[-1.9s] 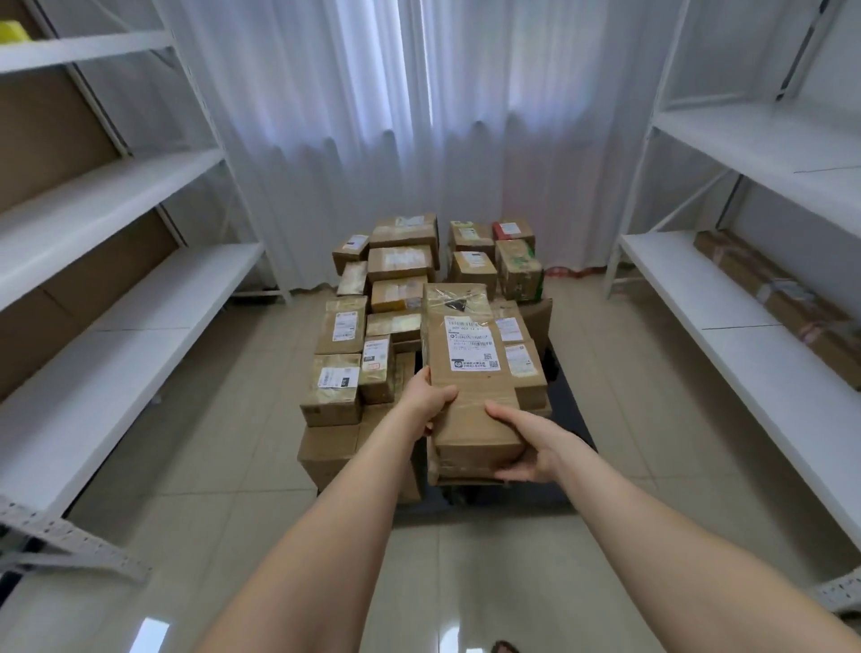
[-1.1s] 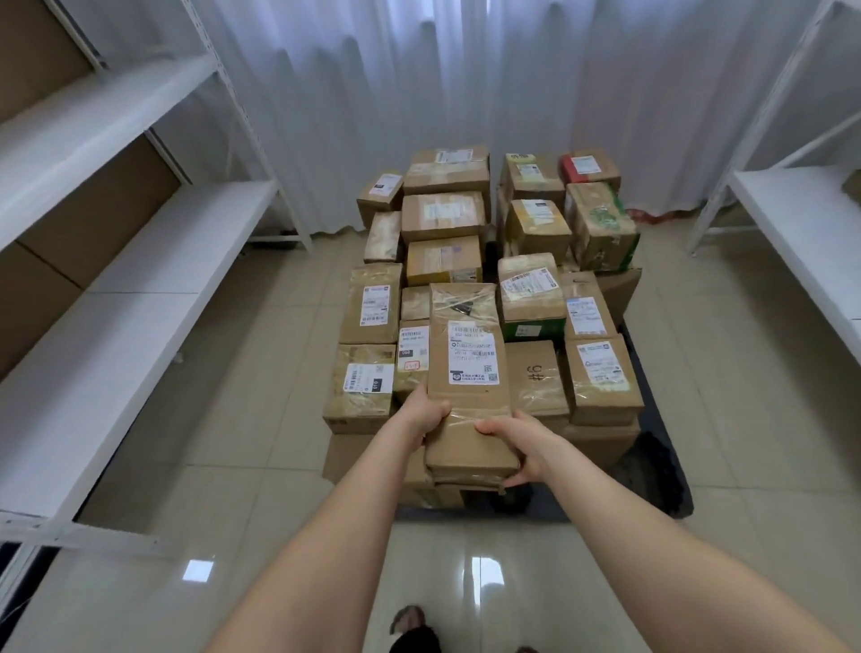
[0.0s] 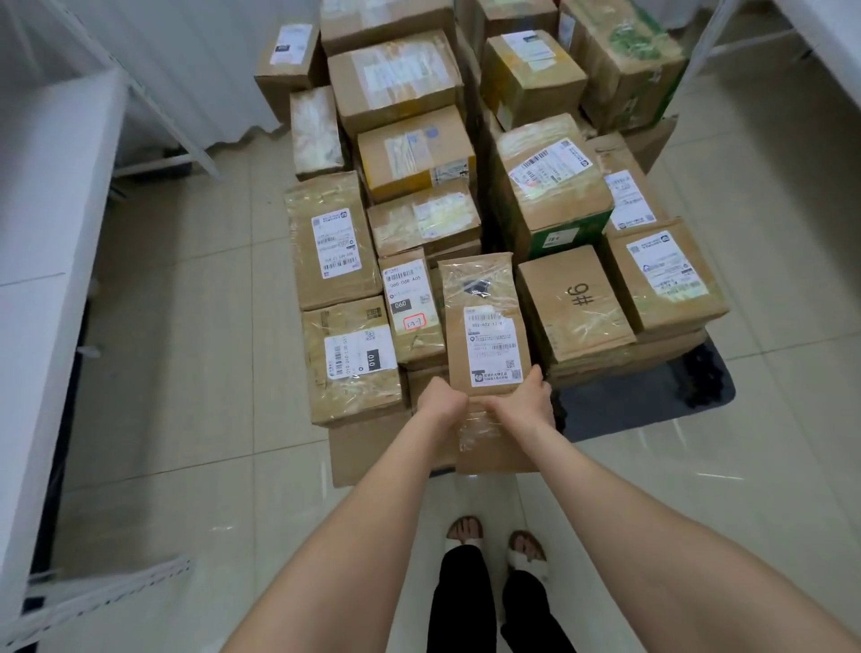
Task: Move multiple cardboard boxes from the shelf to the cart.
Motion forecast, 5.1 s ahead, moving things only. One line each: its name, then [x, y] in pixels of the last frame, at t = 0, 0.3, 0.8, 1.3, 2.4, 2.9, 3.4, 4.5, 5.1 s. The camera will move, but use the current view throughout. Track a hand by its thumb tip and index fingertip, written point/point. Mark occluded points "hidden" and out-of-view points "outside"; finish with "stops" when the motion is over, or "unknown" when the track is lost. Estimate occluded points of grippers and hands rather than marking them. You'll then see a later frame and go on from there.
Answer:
long cardboard box with black triangle mark: [487, 353] [486, 357] [483, 356] [475, 353] [440, 342] stops
left hand: [461, 402]/[452, 392] [449, 379]/[430, 363] [444, 372]/[453, 360] [443, 358]/[444, 355] unknown
right hand: [484, 398]/[539, 364] [477, 372]/[531, 334] [478, 376]/[521, 348] [477, 372]/[522, 342] unknown

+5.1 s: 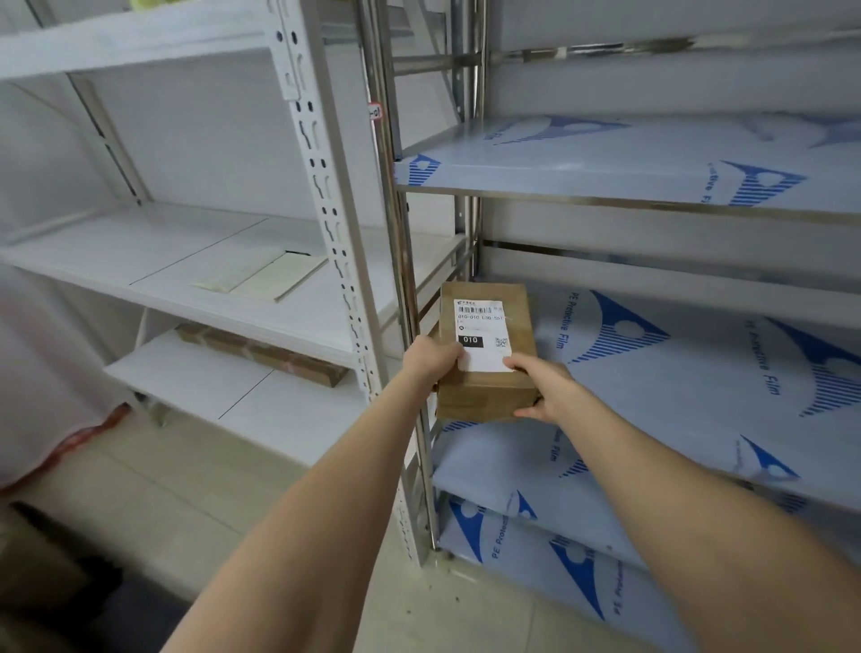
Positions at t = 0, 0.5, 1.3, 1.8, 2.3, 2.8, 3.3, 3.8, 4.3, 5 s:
small cardboard box with 010 label: [484, 347] [333, 429] outside outside outside outside outside outside outside outside
left hand: [459, 350]/[450, 355] [275, 422]/[274, 414] outside outside outside outside outside outside outside outside
right hand: [499, 363]/[516, 366] [365, 476]/[371, 450] outside/[172, 646] outside outside outside outside outside outside outside

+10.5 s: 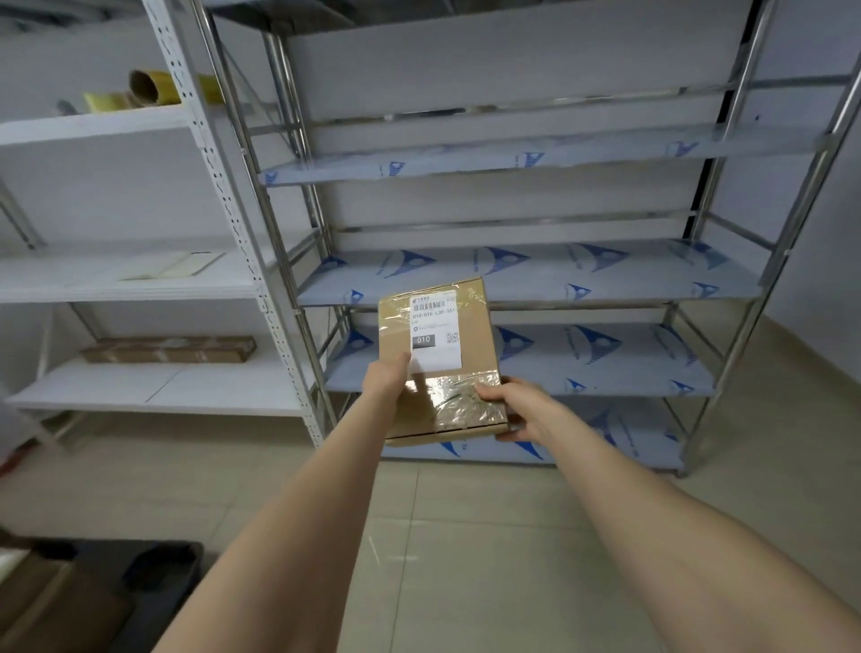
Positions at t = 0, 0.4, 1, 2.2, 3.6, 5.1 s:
flat wide cardboard box with 010 label: [440, 361] [228, 444] outside outside outside outside
left hand: [404, 351]/[398, 370] [157, 469]/[160, 494] outside outside outside outside
right hand: [473, 393]/[480, 388] [246, 484]/[261, 476] outside outside outside outside

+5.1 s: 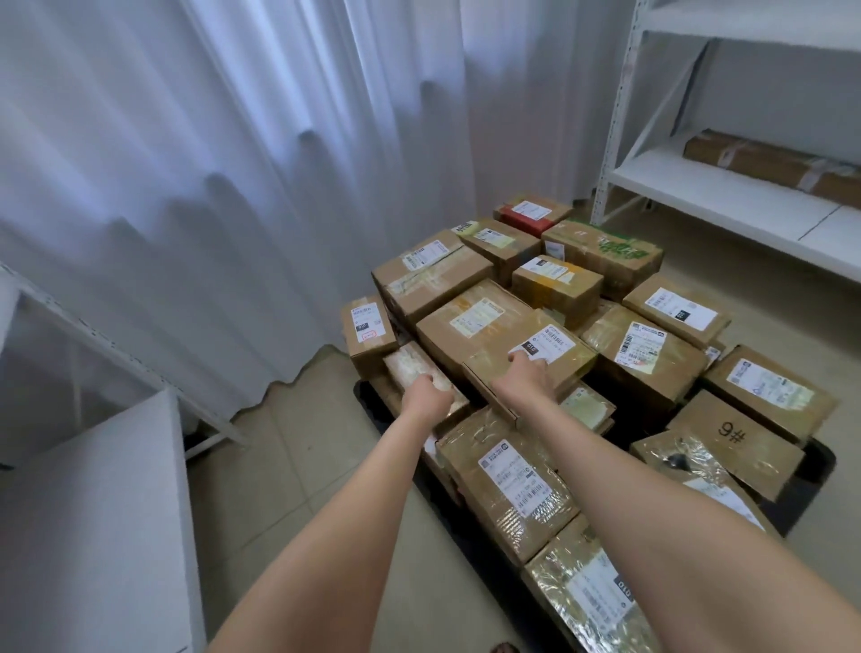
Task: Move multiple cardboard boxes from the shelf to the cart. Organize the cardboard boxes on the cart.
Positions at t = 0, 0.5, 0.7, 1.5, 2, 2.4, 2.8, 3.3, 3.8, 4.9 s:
left hand: [445, 393]/[425, 375] [358, 335]/[357, 332] [341, 313]/[339, 310] [389, 271]/[383, 264] [386, 274]/[376, 271] [409, 278]/[415, 262] [427, 294]/[431, 273] [386, 285]/[380, 272] [361, 335]/[359, 343] [370, 334]/[370, 334]
right hand: [495, 382]/[509, 357] [384, 331]/[409, 306] [362, 319]/[389, 298] [417, 292]/[443, 285] [414, 296]/[438, 285] [439, 307]/[464, 294] [445, 317]/[472, 305] [404, 300]/[420, 281] [349, 355]/[368, 328] [406, 378]/[415, 356]

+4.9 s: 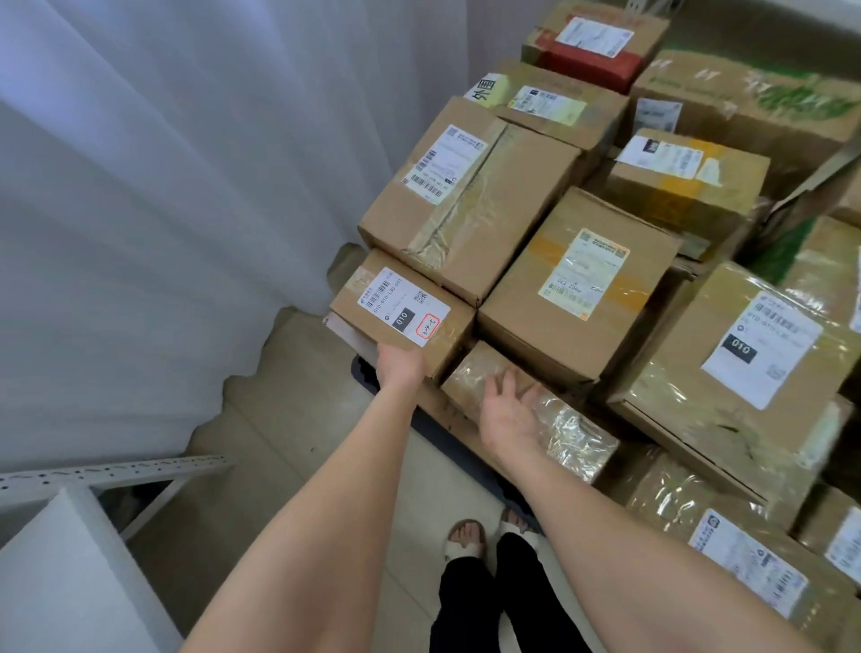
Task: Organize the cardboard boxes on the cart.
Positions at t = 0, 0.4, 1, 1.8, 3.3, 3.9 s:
taped rectangular box with white label: [733, 552] [733, 552] [733, 552] [733, 552] [719, 573] [705, 554]
left hand: [410, 353]/[403, 346] [400, 355]/[385, 335] [517, 312]/[520, 281] [680, 368]/[660, 340] [728, 598]/[684, 568] [738, 621]/[706, 601]
right hand: [501, 423]/[496, 371] [497, 417]/[471, 357] [539, 375]/[547, 314] [758, 393]/[806, 380] [794, 640]/[757, 543] [773, 638]/[768, 571]

